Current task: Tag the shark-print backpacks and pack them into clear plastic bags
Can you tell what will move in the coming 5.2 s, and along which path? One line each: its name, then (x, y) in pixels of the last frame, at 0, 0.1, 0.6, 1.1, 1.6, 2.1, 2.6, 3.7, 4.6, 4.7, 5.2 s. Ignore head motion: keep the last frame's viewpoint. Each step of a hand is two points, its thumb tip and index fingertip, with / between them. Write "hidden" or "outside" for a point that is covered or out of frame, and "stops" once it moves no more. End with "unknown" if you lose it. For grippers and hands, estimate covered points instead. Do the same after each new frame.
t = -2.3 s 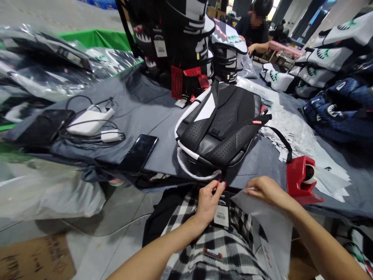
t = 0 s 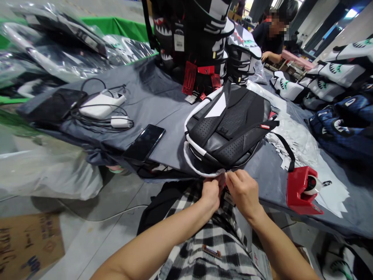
translucent white wrapping paper: (222, 181) (221, 183) (225, 182) (225, 180) (225, 184) (229, 181) (231, 189) (235, 193) (232, 189) (232, 189) (229, 189)
left hand: (224, 173)/(221, 174) (224, 176)/(222, 175) (227, 175)/(224, 173) (227, 179)/(224, 178) (230, 178)/(228, 178) (231, 176)/(230, 173) (232, 179)/(225, 174) (236, 180)/(229, 178) (230, 176)/(227, 172) stops
right hand: (228, 174)/(228, 182) (225, 177)/(224, 181) (233, 183)/(229, 181) (229, 173)/(228, 179) (224, 181)/(225, 181) (231, 173)/(231, 181) (300, 194)/(294, 197) (271, 189)/(268, 199) (236, 174)/(236, 179) (236, 174)/(236, 179) (233, 178)/(231, 176)

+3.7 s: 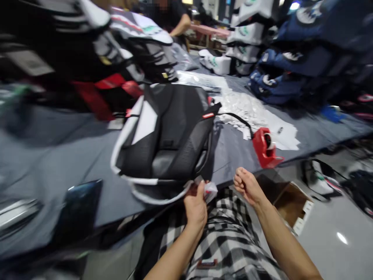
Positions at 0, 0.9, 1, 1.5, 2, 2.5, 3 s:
translucent white wrapping paper: (209, 191) (205, 188) (205, 188) (204, 190) (205, 192) (191, 194) (192, 191)
left hand: (202, 180)/(199, 180) (196, 179)/(195, 175) (196, 179)/(195, 175) (195, 178)/(194, 177) (196, 184)/(194, 181) (187, 197)/(186, 186) (183, 188)/(186, 186)
right hand: (236, 166)/(239, 174) (201, 174)/(205, 177) (202, 173)/(205, 177) (204, 176)/(201, 176) (195, 178)/(203, 182) (192, 187)/(185, 182) (198, 185)/(188, 181)

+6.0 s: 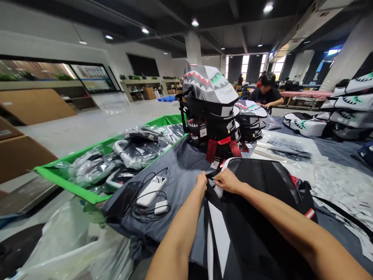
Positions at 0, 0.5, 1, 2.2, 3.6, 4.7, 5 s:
black and white backpack: (259, 218) (259, 223) (262, 232) (267, 231) (259, 230) (255, 244) (253, 232)
left hand: (206, 169)/(207, 172) (212, 145)/(211, 151) (252, 163)/(246, 164) (307, 191)/(305, 186) (251, 174)/(248, 163) (268, 194)/(260, 180) (266, 191)/(259, 178)
right hand: (215, 182)/(219, 187) (217, 160)/(215, 156) (283, 259)/(281, 257) (348, 211)/(352, 211) (268, 178)/(273, 169) (262, 181)/(263, 176) (277, 179)/(272, 170)

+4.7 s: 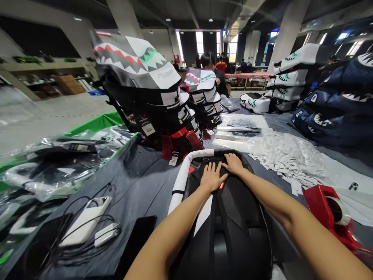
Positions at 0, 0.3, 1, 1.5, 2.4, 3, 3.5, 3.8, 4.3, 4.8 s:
black and white backpack: (224, 218) (222, 208) (228, 200) (219, 191) (225, 195) (230, 229) (232, 218) (229, 200) (226, 192) (225, 191)
clear plastic bag: hidden hidden hidden hidden hidden hidden hidden hidden (232, 143) (238, 134)
left hand: (228, 173)/(221, 162) (225, 171)/(219, 160) (231, 163)/(225, 154) (235, 191)/(234, 192) (226, 197)/(229, 183) (232, 243)/(232, 210) (237, 180)/(235, 164) stops
right hand: (223, 162)/(224, 157) (236, 157)/(231, 149) (241, 153)/(238, 147) (224, 194)/(219, 185) (226, 240)/(226, 236) (231, 193)/(225, 181) (237, 173)/(233, 166) (243, 144)/(241, 145) (236, 141)/(237, 143) (250, 119)/(249, 122)

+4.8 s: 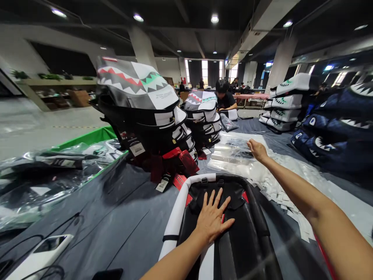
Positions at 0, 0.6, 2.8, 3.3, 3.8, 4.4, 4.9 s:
black and white backpack: (219, 232) (229, 224) stops
clear plastic bag: (236, 158) (237, 162) hidden hidden outside outside outside
left hand: (233, 221)/(230, 198) (221, 156)/(218, 157) unknown
right hand: (248, 143)/(248, 146) (241, 159)/(241, 154) unknown

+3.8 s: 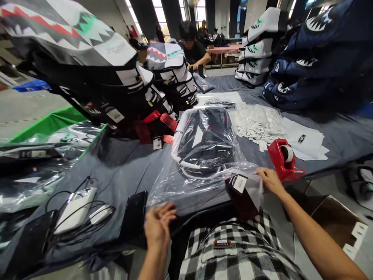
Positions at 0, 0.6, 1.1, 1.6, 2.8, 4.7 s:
translucent white wrapping paper: (251, 189) (243, 203) (243, 208) (239, 214) hidden hidden
dark red hang tags with barcode: (241, 193) (235, 201) (241, 197) hidden hidden hidden
clear plastic bag: (203, 162) (211, 165) (211, 165) (211, 165) (210, 156) (212, 168)
right hand: (254, 166)/(253, 172) (243, 192)/(242, 197) (244, 199)/(249, 202) (249, 229)/(242, 222) (262, 179)/(260, 176) (276, 180)/(276, 183)

